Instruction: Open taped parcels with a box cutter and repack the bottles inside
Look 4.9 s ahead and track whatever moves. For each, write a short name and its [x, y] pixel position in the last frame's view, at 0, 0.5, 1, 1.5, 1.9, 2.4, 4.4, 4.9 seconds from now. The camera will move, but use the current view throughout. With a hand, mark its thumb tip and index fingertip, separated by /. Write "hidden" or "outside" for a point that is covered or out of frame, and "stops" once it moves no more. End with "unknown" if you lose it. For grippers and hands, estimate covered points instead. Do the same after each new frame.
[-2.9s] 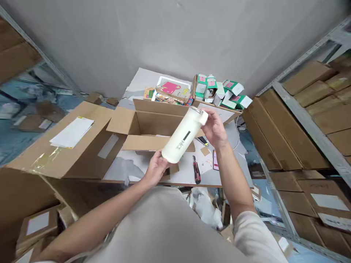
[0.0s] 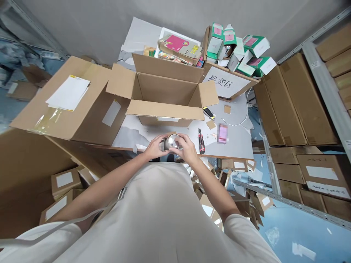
small white product box: [167, 145] [171, 144] [170, 143] [167, 142] [166, 142] [174, 138] hidden hidden
open cardboard carton: [166, 95] [166, 95] [166, 95] [166, 95] [166, 95] [166, 91] hidden [167, 117]
left hand: [170, 151]/[169, 136] [169, 159]/[167, 134] [170, 150]/[169, 137] [171, 152]/[167, 132] [170, 152]/[165, 130] [159, 127]/[160, 111] [143, 138]/[137, 125] [149, 136]/[149, 129]
right hand: [170, 149]/[172, 143] [174, 154]/[172, 144] [178, 151]/[190, 137] [169, 151]/[165, 140] [165, 152]/[161, 140] [174, 146]/[169, 135] unknown

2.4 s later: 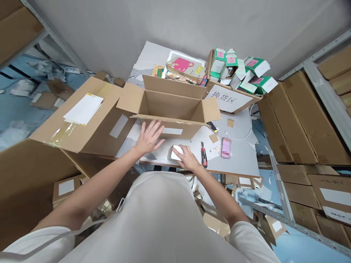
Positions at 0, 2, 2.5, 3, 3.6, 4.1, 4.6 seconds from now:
open cardboard carton: [171, 110] hidden [171, 135] [241, 145] [255, 250] [243, 250] [245, 254]
left hand: [163, 142]/[165, 127] [147, 151]/[142, 138] [153, 150]/[153, 142] [187, 160]/[187, 138] [240, 224]/[251, 202] [229, 222]/[239, 204] unknown

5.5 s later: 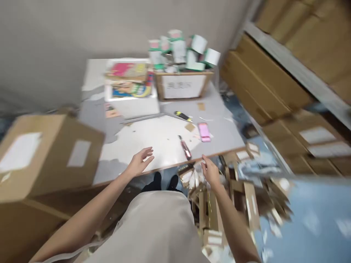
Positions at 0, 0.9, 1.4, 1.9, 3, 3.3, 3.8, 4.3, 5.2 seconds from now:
taped cardboard parcel with white labels: [47, 161] [50, 158] [135, 139] [141, 141] [143, 138] [145, 140] [141, 143] [139, 132] [143, 144]
left hand: [154, 157]/[152, 150] [11, 197]/[7, 193] [92, 152]/[94, 145] [108, 161]/[108, 152] [107, 143]/[113, 144] [110, 164]/[112, 156] [98, 154]/[100, 149] [91, 139]/[98, 136] [101, 143]/[107, 148]
right hand: [202, 164]/[200, 155] [69, 126]/[81, 120] [159, 148]/[166, 140] [165, 154]/[168, 145] [165, 137]/[167, 133] [169, 154]/[172, 144] [168, 137]/[168, 136] [167, 127]/[165, 126] [165, 130]/[168, 137]

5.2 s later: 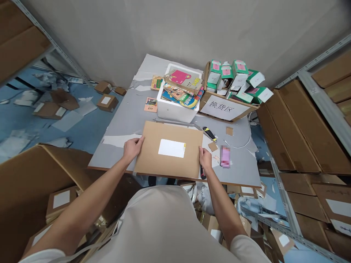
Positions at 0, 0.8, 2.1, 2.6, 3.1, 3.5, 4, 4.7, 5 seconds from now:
taped cardboard parcel with white labels: [170, 150] [170, 148] [174, 138] [171, 139] [169, 139] [171, 140] [172, 141] [173, 139] [176, 139]
red and black box cutter: [203, 172] [203, 172] [204, 162] [152, 122] [92, 123] [109, 125] [166, 139] [279, 171] [261, 168]
left hand: [143, 139]/[143, 143] [142, 168]/[140, 159] [148, 137]/[144, 131] [155, 149]/[156, 140] [155, 151]/[156, 142] [156, 152]/[155, 143] [156, 152]/[154, 143] [163, 154]/[157, 140] [177, 154]/[171, 136]
right hand: [200, 147]/[198, 153] [192, 174]/[196, 161] [201, 169]/[203, 165] [180, 135]/[173, 125] [162, 132]/[151, 127] [169, 131]/[156, 126] [186, 135]/[176, 133] [234, 158]/[231, 145] [219, 155]/[217, 146]

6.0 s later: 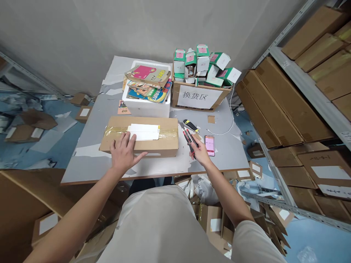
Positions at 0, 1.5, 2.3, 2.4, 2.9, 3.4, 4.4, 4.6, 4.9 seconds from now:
taped cardboard parcel with white labels: hidden [143, 136] [132, 136] [133, 136] [140, 138] [135, 132] [136, 130] stops
red and black box cutter: [189, 139] [182, 151] [160, 136] [164, 149] [153, 173] [178, 132] [183, 139] [183, 142] [183, 152]
right hand: [190, 142]/[191, 134] [182, 154]/[182, 151] [158, 140]/[160, 138] [162, 152]/[165, 149] [150, 176]/[157, 167] [176, 133]/[178, 130] [181, 143]/[182, 131] [182, 146]/[181, 133] [186, 157]/[183, 145]

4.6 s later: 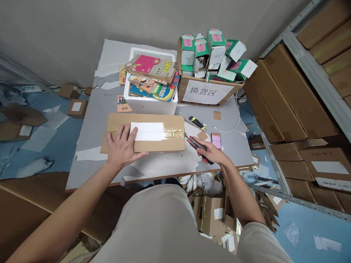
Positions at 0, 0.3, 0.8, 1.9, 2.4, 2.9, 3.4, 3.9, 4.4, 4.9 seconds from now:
taped cardboard parcel with white labels: [145, 134] [145, 133] [147, 135] [153, 149] [151, 147] [153, 136] [150, 135] [148, 138] [152, 135] [153, 137]
red and black box cutter: [197, 148] [199, 158] [188, 150] [200, 161] [192, 165] [194, 125] [144, 123] [150, 124] [156, 126] [127, 128]
left hand: [150, 153]/[138, 128] [149, 152]/[139, 128] [123, 155]/[110, 141] [112, 176]/[119, 165] [120, 174]/[122, 170] [127, 142]/[120, 136] [137, 149]/[134, 136] stops
right hand: [198, 152]/[194, 138] [203, 165]/[198, 150] [187, 152]/[188, 147] [194, 164]/[197, 158] [185, 166]/[189, 166] [187, 127]/[192, 132] [155, 129]/[147, 119] unknown

